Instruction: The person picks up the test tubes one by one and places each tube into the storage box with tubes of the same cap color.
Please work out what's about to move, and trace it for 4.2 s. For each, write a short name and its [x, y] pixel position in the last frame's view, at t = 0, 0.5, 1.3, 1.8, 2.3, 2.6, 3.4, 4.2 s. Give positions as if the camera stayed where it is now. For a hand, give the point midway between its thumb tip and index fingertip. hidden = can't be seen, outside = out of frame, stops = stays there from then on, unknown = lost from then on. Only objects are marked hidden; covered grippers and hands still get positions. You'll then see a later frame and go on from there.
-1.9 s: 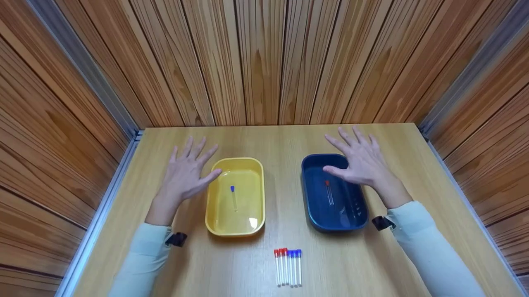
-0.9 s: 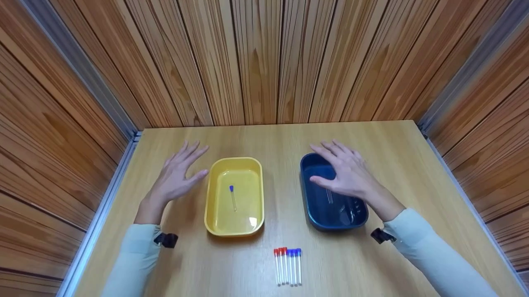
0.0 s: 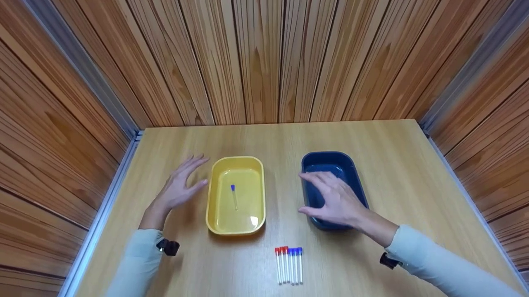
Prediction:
left hand: [212, 170] [216, 175] [216, 184] stops
right hand: [303, 192] [298, 208] [292, 228] [291, 245] [294, 255] [296, 258] [299, 265] [303, 265]

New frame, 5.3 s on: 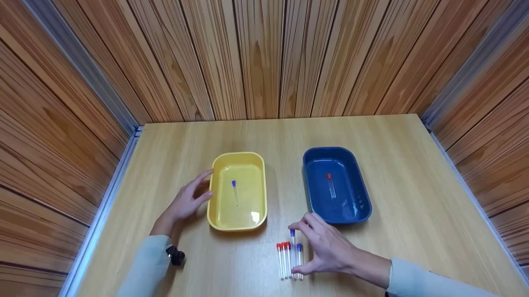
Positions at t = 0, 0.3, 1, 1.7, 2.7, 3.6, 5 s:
blue-capped test tube: [293, 249] [291, 236] [277, 210] [258, 192] [238, 179] [231, 177] [231, 188]
right hand: [292, 248] [290, 234] [276, 210] [258, 192] [240, 180] [233, 176] [232, 187]

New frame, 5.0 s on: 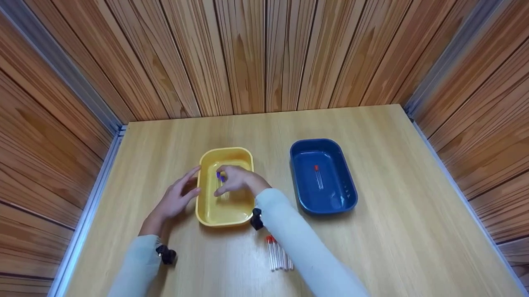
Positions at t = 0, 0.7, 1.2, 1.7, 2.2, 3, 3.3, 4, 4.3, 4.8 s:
right hand: [220, 183] [221, 186] [222, 186] [222, 179] [222, 180] [231, 185] [239, 190] [258, 208] [266, 220] [278, 238]

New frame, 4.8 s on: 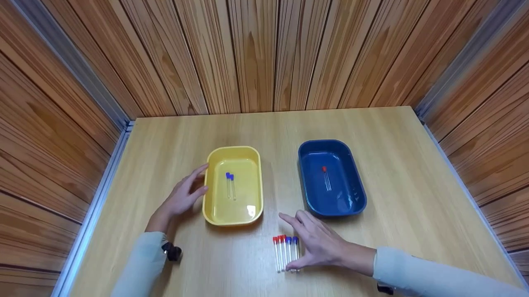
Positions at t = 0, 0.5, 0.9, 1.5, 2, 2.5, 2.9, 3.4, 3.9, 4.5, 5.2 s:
blue-capped test tube: [298, 254] [298, 254] [297, 253] [298, 253] [297, 253] [296, 252] [294, 241] [289, 218] [282, 204] [265, 189] [244, 178]
right hand: [285, 240] [293, 249] [297, 253] [301, 254] [300, 255] [297, 252] [294, 239] [290, 219] [284, 205] [267, 189] [246, 178]

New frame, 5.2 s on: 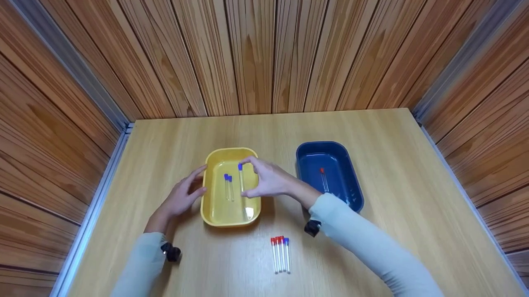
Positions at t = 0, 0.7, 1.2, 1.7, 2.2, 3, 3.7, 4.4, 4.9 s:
blue-capped test tube: [241, 179] [227, 163] [221, 167] [218, 174] [217, 181] [220, 185] [216, 187] stops
right hand: [244, 179] [230, 164] [225, 166] [221, 174] [221, 182] [222, 185] [223, 186] [219, 175] [222, 176]

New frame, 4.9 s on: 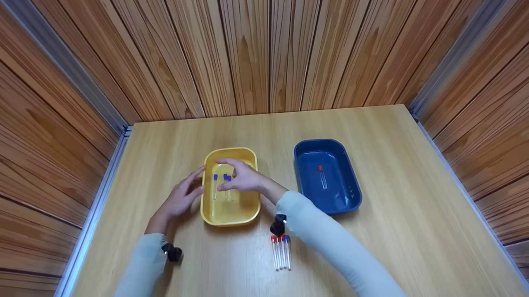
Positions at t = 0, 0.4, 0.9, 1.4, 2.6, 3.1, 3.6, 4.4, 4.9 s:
blue-capped test tube: [288, 253] [288, 253] [288, 253] [288, 253] [288, 253] [286, 248] [286, 246] [282, 233] [278, 213]
right hand: [221, 176] [224, 182] [239, 190] [259, 213] [289, 248] [290, 250] [290, 250] [288, 234] [284, 216]

